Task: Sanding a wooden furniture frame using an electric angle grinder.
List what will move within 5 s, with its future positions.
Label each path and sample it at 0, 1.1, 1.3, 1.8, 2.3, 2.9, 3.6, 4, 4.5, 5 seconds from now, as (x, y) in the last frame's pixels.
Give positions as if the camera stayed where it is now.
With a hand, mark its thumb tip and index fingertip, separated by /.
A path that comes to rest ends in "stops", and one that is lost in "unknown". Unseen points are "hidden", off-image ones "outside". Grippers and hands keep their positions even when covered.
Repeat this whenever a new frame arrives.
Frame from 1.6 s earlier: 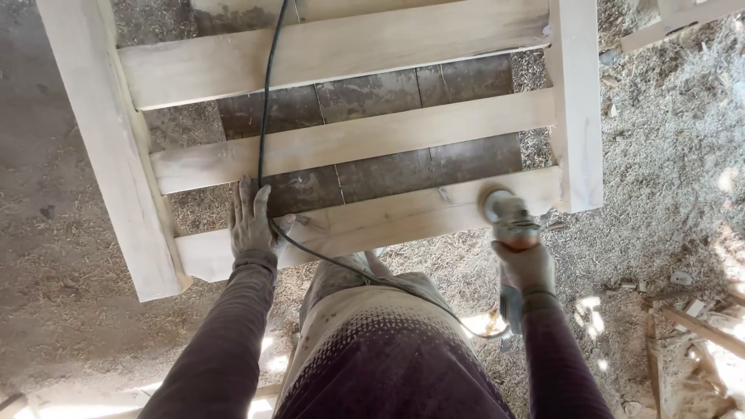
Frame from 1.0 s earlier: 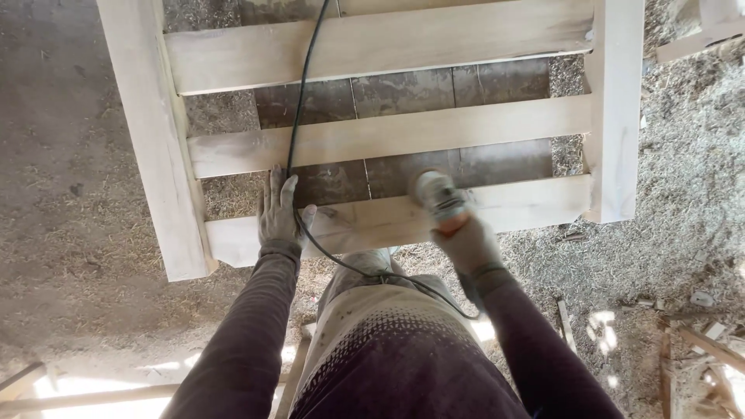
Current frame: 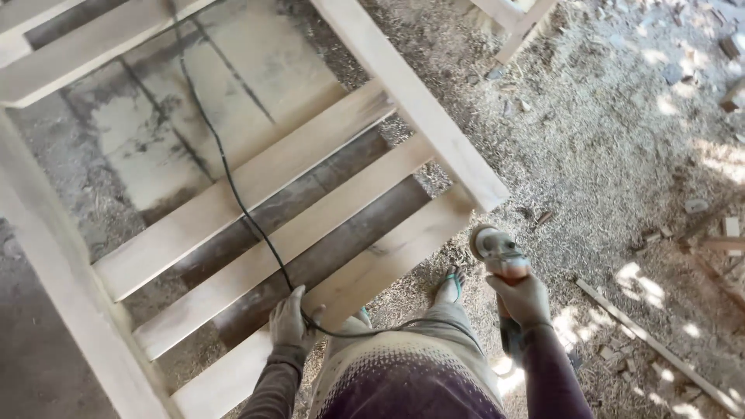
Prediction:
orange and grey angle grinder: (508, 265) (558, 279) (508, 259) (426, 241) (420, 232) (419, 228) (419, 230) (420, 235) stops
black power cord: (289, 285) (368, 195) (335, 202) (319, 210) stops
left hand: (324, 307)/(301, 286) (382, 229)/(378, 202) (347, 238)/(350, 206) (337, 241)/(333, 210) (338, 244)/(332, 212) (334, 244)/(328, 213) stops
right hand: (489, 282)/(502, 277) (548, 286)/(544, 282) (500, 268)/(495, 264) (421, 245)/(410, 246) (417, 231)/(405, 229) (416, 230)/(403, 232) (417, 231)/(406, 232) (415, 238)/(404, 239) stops

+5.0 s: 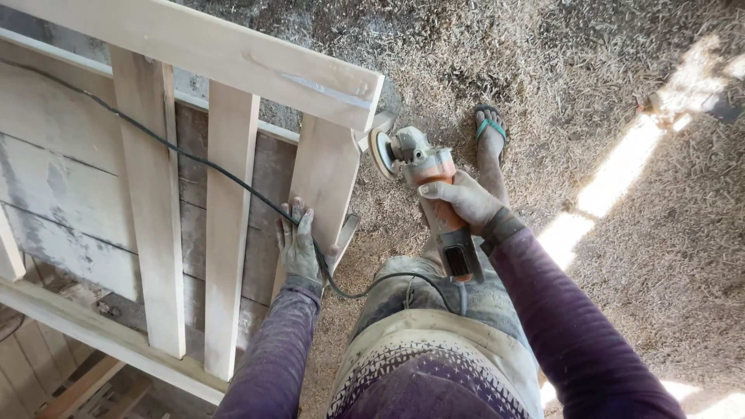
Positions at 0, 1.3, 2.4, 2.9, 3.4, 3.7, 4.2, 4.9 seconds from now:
orange and grey angle grinder: (432, 179) (396, 168) (407, 166) (414, 177) (401, 161) (407, 169) (410, 178) (422, 163)
black power cord: (292, 221) (289, 221) (290, 219) (290, 210) (285, 206) (280, 204) (274, 252) (318, 161)
left hand: (336, 242)/(308, 208) (333, 244)/(305, 208) (333, 241)/(306, 207) (330, 231)/(307, 196) (326, 230)/(301, 192) (318, 230)/(298, 192) (312, 279)/(287, 240) (351, 190)/(325, 144)
right hand: (425, 191)/(419, 183) (384, 176)/(381, 169) (395, 172)/(391, 162) (400, 187)/(397, 179) (388, 172)/(386, 165) (394, 180)/(391, 173) (399, 187)/(395, 175) (411, 170)/(407, 160)

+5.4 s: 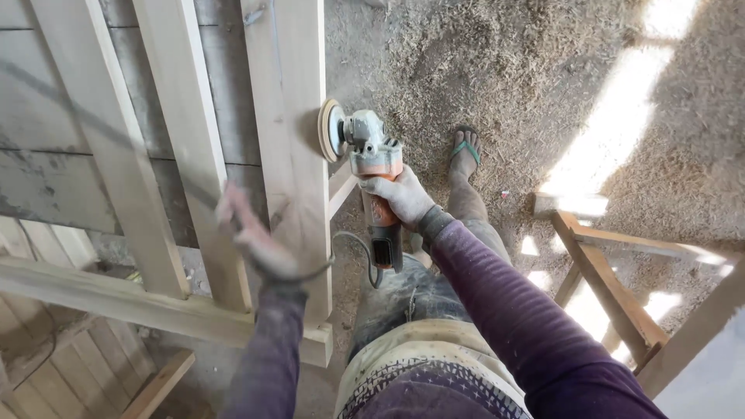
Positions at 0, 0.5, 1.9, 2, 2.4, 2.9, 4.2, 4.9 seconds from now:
orange and grey angle grinder: (377, 171) (395, 186) (391, 242) (389, 224) (388, 227) (387, 229) (387, 255) (387, 261)
black power cord: (235, 227) (147, 313) (250, 238) (249, 236) (248, 230) (247, 224) (243, 211) (239, 213)
left hand: (238, 237)/(228, 184) (140, 373)/(146, 318) (272, 258)/(266, 241) (273, 256)/(265, 239) (271, 246)/(264, 230) (270, 241)/(261, 225) (263, 225)/(256, 212) (261, 220)/(252, 209)
right hand: (365, 182)/(362, 168) (387, 195)/(383, 187) (380, 256)/(376, 243) (379, 240)/(374, 227) (378, 243)/(374, 229) (375, 244)/(375, 232) (378, 273)/(375, 261) (377, 275)/(374, 264)

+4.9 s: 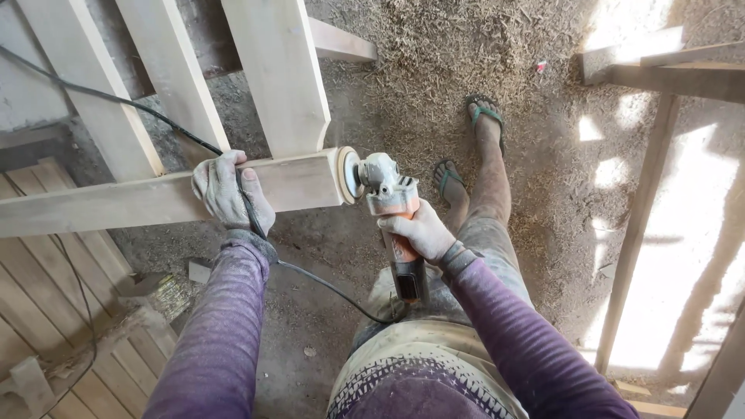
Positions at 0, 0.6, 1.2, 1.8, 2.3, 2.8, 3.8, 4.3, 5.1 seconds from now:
orange and grey angle grinder: (395, 208) (397, 219) (417, 185) (387, 162) (383, 164) (398, 153) (397, 159) (385, 164) (394, 156)
black power cord: (228, 158) (226, 156) (227, 154) (218, 152) (219, 151) (212, 154) (218, 158) stops
right hand: (384, 223)/(382, 213) (387, 235)/(385, 225) (395, 204)/(402, 185) (360, 191)/(376, 157) (362, 186)/(379, 155) (375, 182)/(390, 149) (375, 177)/(397, 147) (368, 181)/(386, 147) (374, 182)/(390, 149)

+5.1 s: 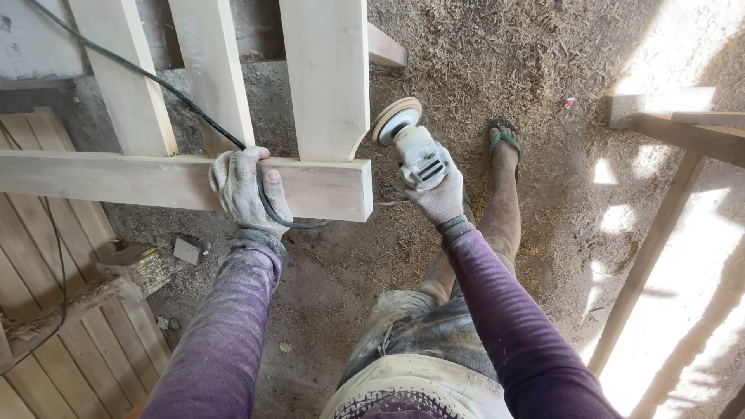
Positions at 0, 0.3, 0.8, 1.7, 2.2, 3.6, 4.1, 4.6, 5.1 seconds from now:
orange and grey angle grinder: (421, 159) (412, 165) (412, 161) (418, 167) (421, 163) (438, 151) (489, 212) (437, 224) (423, 229)
black power cord: (247, 149) (245, 151) (246, 147) (248, 149) (244, 151) (241, 159) (274, 190) (298, 217) (307, 213)
left hand: (274, 166)/(264, 152) (272, 167)/(262, 152) (277, 164)/(264, 149) (277, 167)/(265, 152) (275, 168)/(262, 153) (268, 177)/(259, 158) (303, 210)/(288, 187) (325, 234)/(308, 209) (338, 229)/(314, 209)
right hand: (399, 184)/(418, 152) (393, 182)/(414, 143) (399, 176)/(413, 134) (400, 178)/(423, 140) (402, 179)/(425, 142) (420, 175)/(427, 143) (474, 245)/(478, 204) (436, 254)/(447, 217) (430, 257)/(436, 223)

